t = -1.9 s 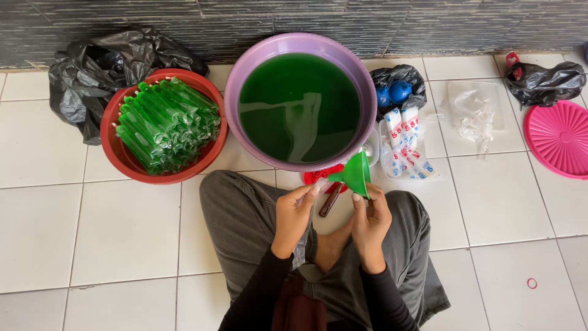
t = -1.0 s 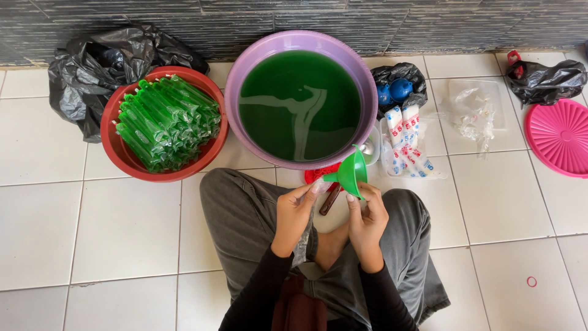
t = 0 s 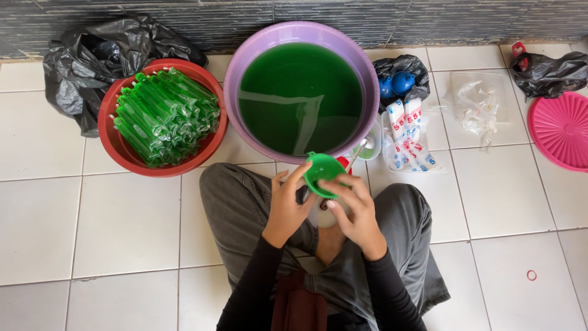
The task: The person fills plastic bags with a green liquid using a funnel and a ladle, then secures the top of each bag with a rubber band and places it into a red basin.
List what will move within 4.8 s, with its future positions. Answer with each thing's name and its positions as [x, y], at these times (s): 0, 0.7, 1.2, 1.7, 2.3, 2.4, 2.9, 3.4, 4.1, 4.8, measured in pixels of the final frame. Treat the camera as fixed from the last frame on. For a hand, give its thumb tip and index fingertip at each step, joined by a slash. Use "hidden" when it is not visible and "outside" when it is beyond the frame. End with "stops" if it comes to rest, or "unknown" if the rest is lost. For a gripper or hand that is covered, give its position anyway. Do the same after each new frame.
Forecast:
green plastic funnel: [324, 176] [278, 165] [289, 167] [287, 162] [299, 153] [302, 150] [311, 116] [317, 112] [314, 96] [312, 123]
metal ladle with brown handle: [349, 168] [372, 171] [345, 99] [328, 120] [341, 131] [345, 129] [360, 117] [376, 107] [363, 129] [358, 129]
narrow clear plastic bag: [306, 191] [291, 191] [292, 193] [289, 193] [299, 178] [300, 175] [308, 163] [313, 150] [312, 141] [309, 165]
left hand: [319, 190]/[308, 160] [282, 183]/[257, 156] [290, 183]/[270, 158] [286, 179]/[270, 152] [297, 169]/[282, 142] [301, 166]/[284, 137] [315, 131]/[293, 99] [319, 129]/[298, 96] [319, 120]/[300, 74] [316, 145]/[295, 102]
right hand: [330, 197]/[322, 183] [350, 200]/[356, 199] [350, 134]/[351, 126] [347, 137]/[341, 140] [368, 138]/[361, 146] [375, 135]/[366, 145] [397, 128]/[384, 138] [417, 121]/[397, 127] [381, 140]/[375, 144] [379, 139]/[372, 146]

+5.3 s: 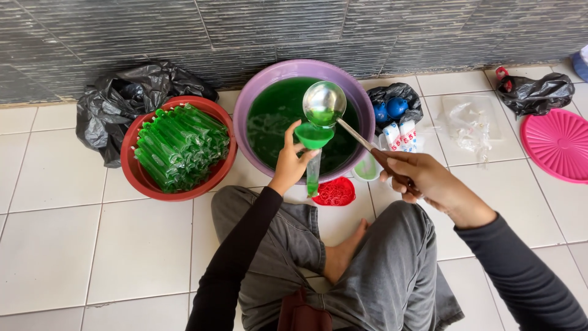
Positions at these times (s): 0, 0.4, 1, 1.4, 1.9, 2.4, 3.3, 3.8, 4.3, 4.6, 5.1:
green plastic funnel: [314, 136] [308, 127] [302, 121] [299, 122] [289, 128] [283, 127] [295, 122] [297, 125] [322, 142] [334, 159] [334, 180]
metal ladle with brown handle: [358, 138] [358, 135] [355, 132] [357, 125] [347, 146] [343, 139] [343, 129] [345, 147] [383, 165] [371, 175] [367, 164]
narrow clear plastic bag: [313, 173] [310, 168] [305, 165] [302, 166] [293, 171] [289, 170] [295, 166] [294, 169] [312, 174] [313, 180] [316, 188]
left hand: [319, 151]/[299, 121] [315, 142]/[294, 109] [308, 137]/[284, 105] [304, 138]/[281, 107] [295, 143]/[273, 114] [291, 141]/[267, 116] [301, 138]/[281, 107] [302, 140]/[282, 109] [319, 153]/[308, 121] [331, 168]/[320, 140] [327, 185]/[326, 186]
right hand: [390, 162]/[380, 157] [391, 179]/[385, 159] [386, 185]/[386, 159] [386, 177]/[383, 161] [359, 167]/[361, 164] [371, 153]/[362, 157] [381, 156]/[365, 151] [355, 186]/[360, 168] [370, 205]/[382, 197] [361, 211]/[368, 202] [372, 192]/[372, 184]

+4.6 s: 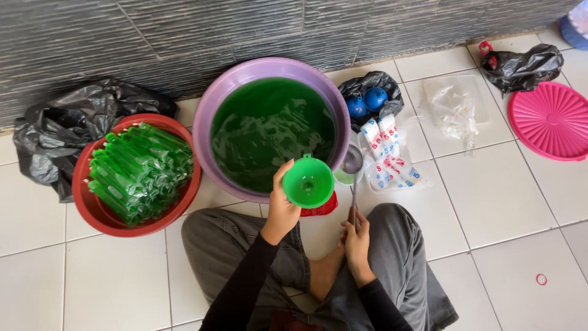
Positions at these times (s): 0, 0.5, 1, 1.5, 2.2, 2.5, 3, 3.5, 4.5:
green plastic funnel: [308, 183] [313, 201] [327, 212] [360, 171] [347, 180] stops
metal ladle with brown handle: [355, 187] [347, 183] [314, 225] stops
narrow clear plastic bag: [286, 211] [292, 217] [296, 221] [294, 219] [302, 212] [292, 239] [278, 256] [288, 251] [286, 215]
left hand: [307, 191]/[290, 163] [307, 205]/[305, 207] [311, 217]/[311, 210] [308, 214]/[307, 217] [310, 218]/[305, 215] [304, 229]/[298, 219] [275, 236]/[273, 208] [303, 243]/[292, 235] [289, 220]/[290, 224]
right hand: [348, 223]/[355, 212] [356, 208]/[356, 198] [344, 202]/[340, 196] [376, 175]/[375, 171] [304, 214]/[300, 206] [311, 235]/[305, 214] [283, 224]/[283, 219] [285, 232]/[284, 227] [313, 193]/[318, 196]

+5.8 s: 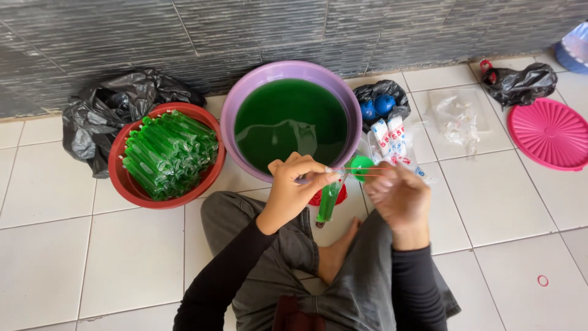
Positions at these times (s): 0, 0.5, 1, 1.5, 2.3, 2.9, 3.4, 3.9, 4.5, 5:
narrow clear plastic bag: [329, 198] [346, 156] [295, 170] [363, 225] [299, 194] [284, 191] [287, 205] [300, 185] [291, 191] [289, 188]
red rubber band: [360, 171] [356, 189] [357, 147] hidden hidden hidden hidden [304, 184] hidden hidden
left hand: [339, 177]/[331, 180] [364, 136]/[353, 144] [344, 130]/[331, 144] [398, 191]/[376, 186] [318, 179]/[307, 188] [300, 200]/[301, 203] [281, 195]/[284, 202] [291, 175]/[296, 179] [303, 173]/[298, 184] [304, 174]/[299, 180]
right hand: [398, 162]/[392, 176] [350, 259]/[336, 241] [444, 166]/[418, 188] [365, 171]/[357, 176] [337, 206]/[319, 207] [294, 220]/[297, 213] [292, 210]/[293, 221] [335, 184]/[325, 197] [302, 191]/[296, 188] [304, 187]/[308, 185]

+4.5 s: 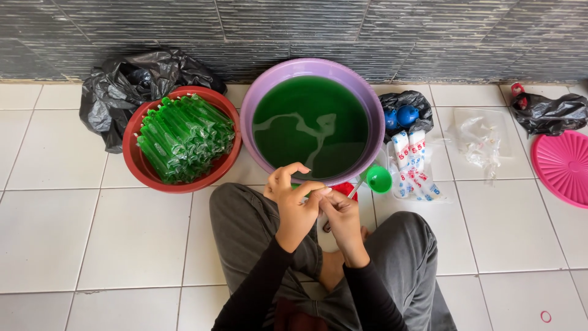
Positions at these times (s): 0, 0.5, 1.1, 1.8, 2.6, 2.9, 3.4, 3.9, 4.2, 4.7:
narrow clear plastic bag: [311, 197] [312, 194] [323, 204] [340, 201] [326, 200] [347, 202] [338, 209] [335, 209] [331, 204] [342, 196]
red rubber band: hidden hidden hidden [339, 188] [338, 186] [339, 183] [341, 180] [339, 179] [334, 180] [285, 161]
left hand: [328, 181]/[322, 192] [330, 183]/[325, 188] [343, 204]/[339, 193] [330, 191]/[333, 196] [335, 184]/[336, 184] [335, 184]/[336, 180] [334, 181]/[342, 178] [330, 177]/[335, 178] [326, 178]/[330, 180] [345, 202]/[338, 181]
right hand: [321, 197]/[314, 194] [325, 194]/[330, 194] [330, 195]/[325, 190] [348, 183]/[359, 171] [333, 195]/[346, 184] [340, 186]/[356, 186] [347, 182]/[361, 182] [346, 178]/[351, 179] [341, 179]/[339, 175] [347, 173]/[340, 175]

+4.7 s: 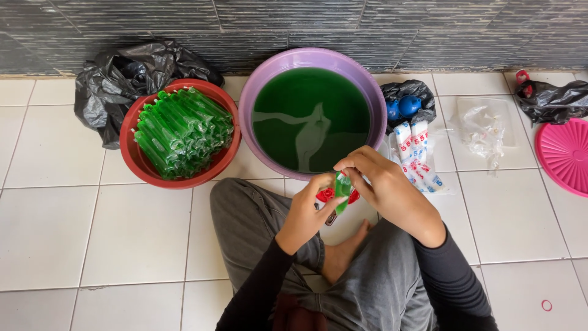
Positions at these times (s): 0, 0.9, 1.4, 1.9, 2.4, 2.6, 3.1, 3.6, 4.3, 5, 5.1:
narrow clear plastic bag: [342, 192] [246, 163] [154, 116] [159, 118] hidden hidden hidden hidden hidden hidden hidden
red rubber band: [283, 157] [225, 134] [136, 93] hidden hidden hidden hidden hidden hidden hidden hidden
left hand: [345, 198]/[338, 176] [240, 164]/[232, 154] [170, 139]/[157, 128] [185, 160]/[179, 147] [287, 193]/[285, 178] [339, 205]/[341, 190] [407, 199]/[412, 188] [424, 174]/[429, 163] [413, 182]/[418, 172] [422, 176]/[427, 161] [427, 179]/[436, 154]
right hand: [346, 169]/[340, 171] [262, 183]/[258, 174] [180, 139]/[173, 126] [194, 148]/[185, 135] [308, 202]/[306, 197] [365, 209]/[364, 204] [430, 182]/[431, 178] [426, 144]/[431, 139] [435, 139]/[436, 142] [446, 152]/[445, 156] [449, 167]/[448, 172]

